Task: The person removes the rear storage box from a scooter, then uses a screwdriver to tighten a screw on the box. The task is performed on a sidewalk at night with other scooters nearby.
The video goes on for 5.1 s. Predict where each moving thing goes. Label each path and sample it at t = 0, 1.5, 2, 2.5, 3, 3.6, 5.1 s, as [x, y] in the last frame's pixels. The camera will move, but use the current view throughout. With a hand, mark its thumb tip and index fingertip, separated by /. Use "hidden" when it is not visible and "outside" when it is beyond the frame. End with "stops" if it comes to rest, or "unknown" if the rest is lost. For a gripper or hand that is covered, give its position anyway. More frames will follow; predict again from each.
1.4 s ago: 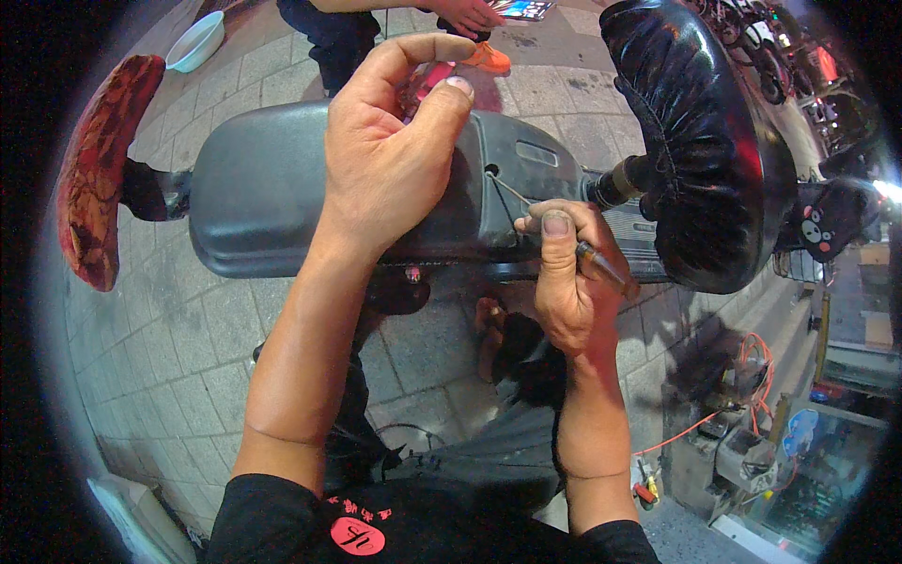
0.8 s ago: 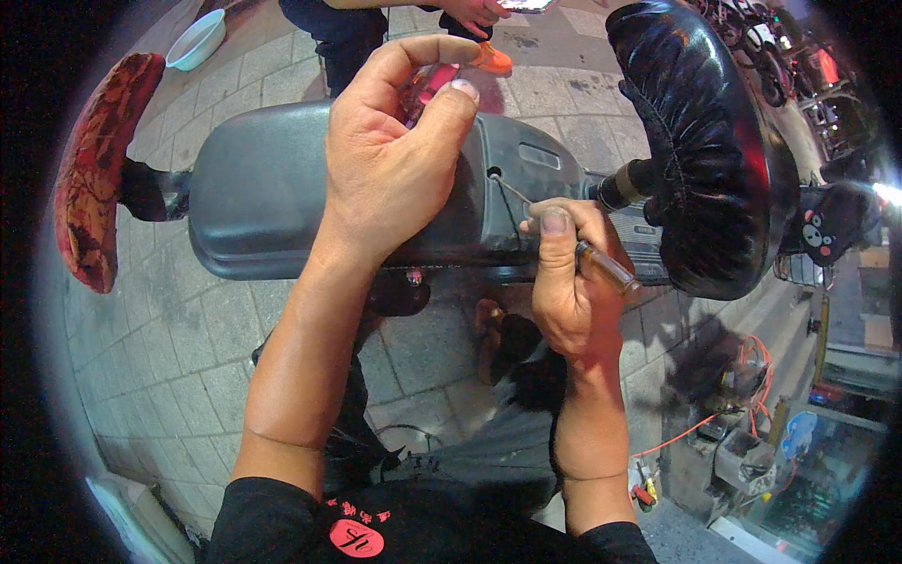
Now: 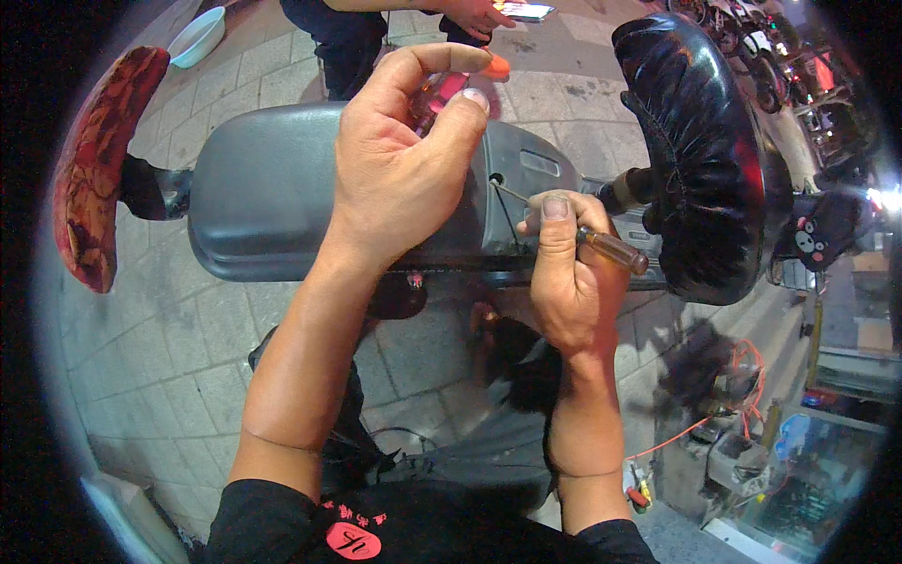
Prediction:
amber-handled screwdriver: [581, 233] [588, 171] [586, 179] [582, 153] [593, 164] [588, 152] [574, 138]
right hand: [546, 204]/[540, 207] [544, 163]/[546, 160] [541, 177]/[543, 163] [523, 171]/[527, 166] [524, 170]/[531, 177] [520, 164]/[533, 175] [513, 173]/[519, 160]

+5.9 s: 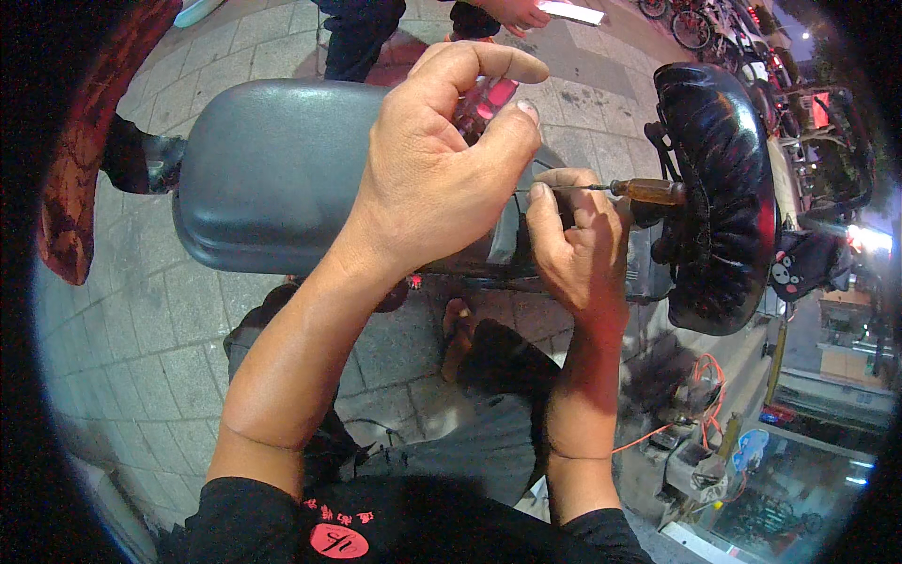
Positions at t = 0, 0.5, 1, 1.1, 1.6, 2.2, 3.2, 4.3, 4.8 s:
amber-handled screwdriver: [609, 188] [593, 221] [611, 188] [612, 181] [602, 153] [604, 143] [608, 153] [598, 152] [601, 149]
right hand: [537, 196]/[541, 187] [525, 209]/[531, 194] [537, 192]/[539, 188] [538, 190]/[541, 188] [530, 178]/[545, 180] [527, 175]/[535, 175] [520, 182]/[531, 179] [523, 172]/[542, 187] [533, 180]/[538, 173]

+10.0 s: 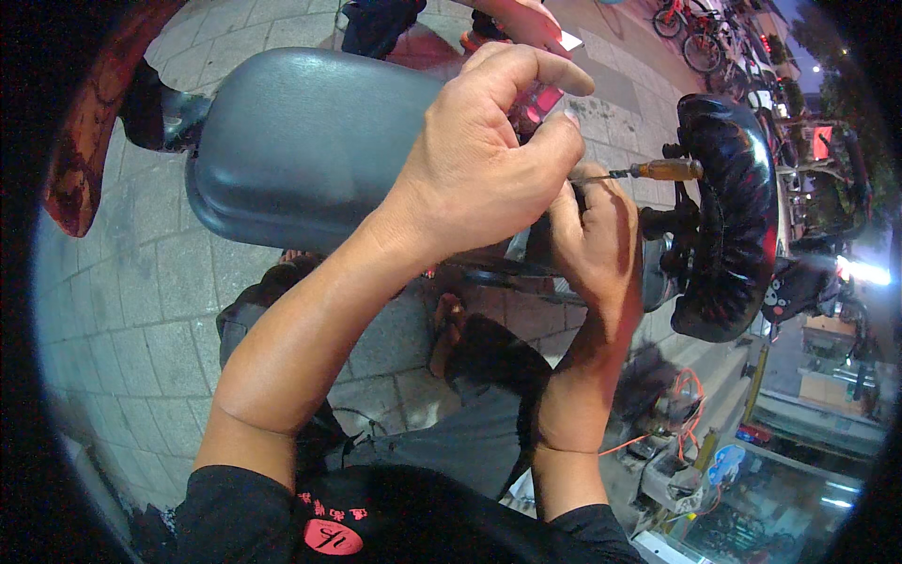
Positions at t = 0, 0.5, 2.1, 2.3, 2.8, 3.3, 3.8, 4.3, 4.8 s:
amber-handled screwdriver: [626, 173] [629, 177] [620, 167] [619, 164] [622, 169] [626, 185] [627, 171] [609, 163] [609, 142]
small pink flashlight: [536, 109] [536, 107] [530, 108] [531, 106] [533, 108] [534, 112] [529, 116] [530, 118] [536, 132]
left hand: [563, 116]/[573, 84] [562, 116]/[572, 84] [558, 118]/[571, 84] [558, 120]/[572, 86] [560, 119]/[571, 85] [555, 121]/[570, 90] [558, 127]/[574, 95] [554, 127]/[571, 96] [553, 142]/[578, 106]
right hand: [559, 179]/[561, 183] [556, 182]/[560, 187] [552, 184]/[557, 182] [552, 183]/[559, 185] [551, 179]/[565, 188] [551, 181]/[564, 196] [553, 177]/[564, 187] [540, 178]/[557, 190] [534, 185]/[547, 186]

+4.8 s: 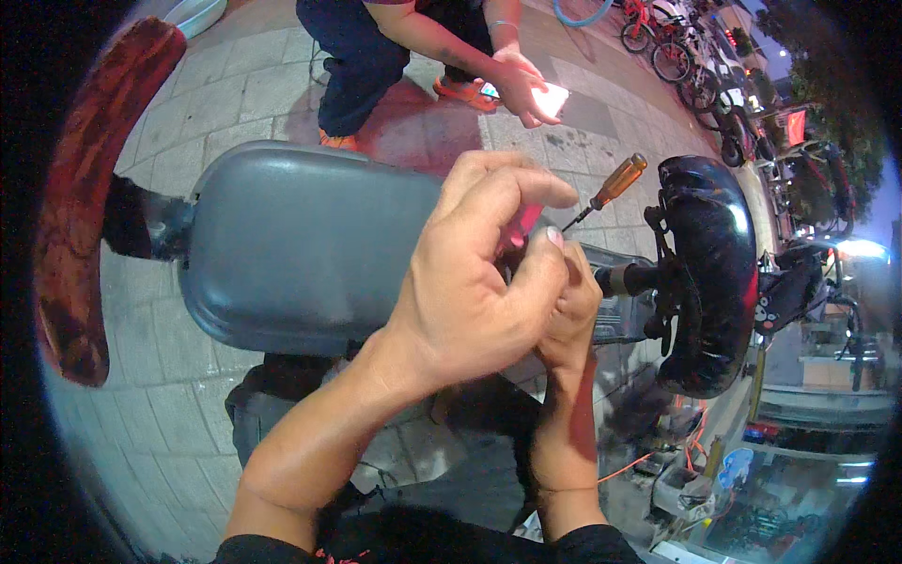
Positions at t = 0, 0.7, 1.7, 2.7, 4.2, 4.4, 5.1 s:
amber-handled screwdriver: [591, 207] [604, 244] [582, 210] [609, 264] [597, 250] [597, 247] [600, 256]
small pink flashlight: [520, 230] [501, 219] [587, 202] [369, 129] hidden hidden hidden
left hand: [537, 238]/[560, 199] [541, 247]/[546, 181] [600, 256]/[604, 241] [437, 127]/[444, 117] [417, 158]/[418, 146] [419, 159]/[417, 149] [422, 161]/[409, 157]
right hand: [520, 258]/[532, 258] [531, 266]/[531, 256] [523, 268]/[524, 253] [573, 267]/[570, 251] [549, 266]/[561, 260] stops

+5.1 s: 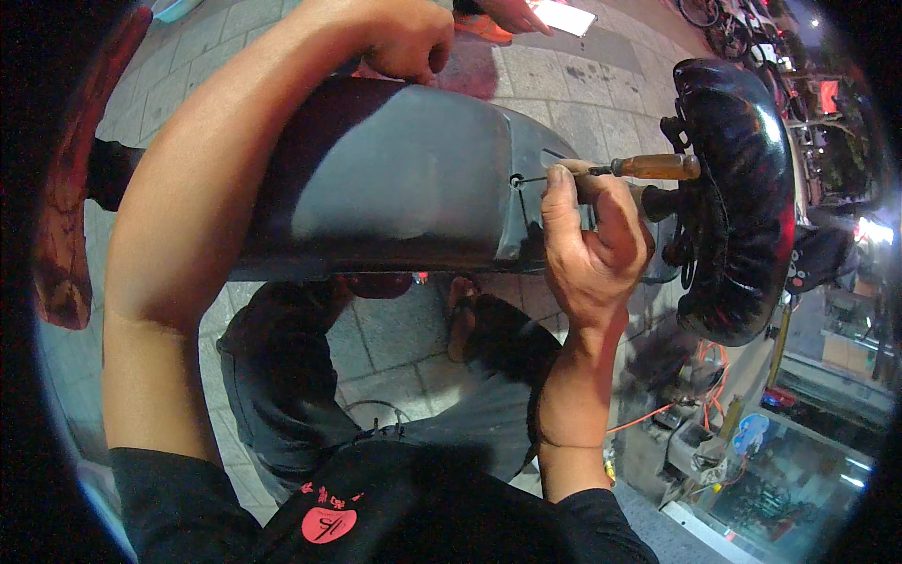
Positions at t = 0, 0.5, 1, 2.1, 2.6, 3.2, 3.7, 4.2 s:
amber-handled screwdriver: [609, 169] [613, 170] [618, 166] [615, 181] [625, 168] [615, 177] [616, 185] [606, 208]
left hand: [409, 79]/[398, 78] [410, 80]/[391, 81] [410, 81]/[389, 79] [411, 85]/[405, 82] [415, 83]/[407, 81] [423, 82]/[426, 83] [418, 81]/[420, 81] [416, 83]/[413, 82]
right hand: [551, 178]/[568, 173] [555, 173]/[570, 172] [553, 176]/[561, 172] [538, 172]/[553, 183] [545, 176]/[556, 167] [543, 178]/[553, 175] [543, 181]/[549, 175] [543, 186]/[544, 179]

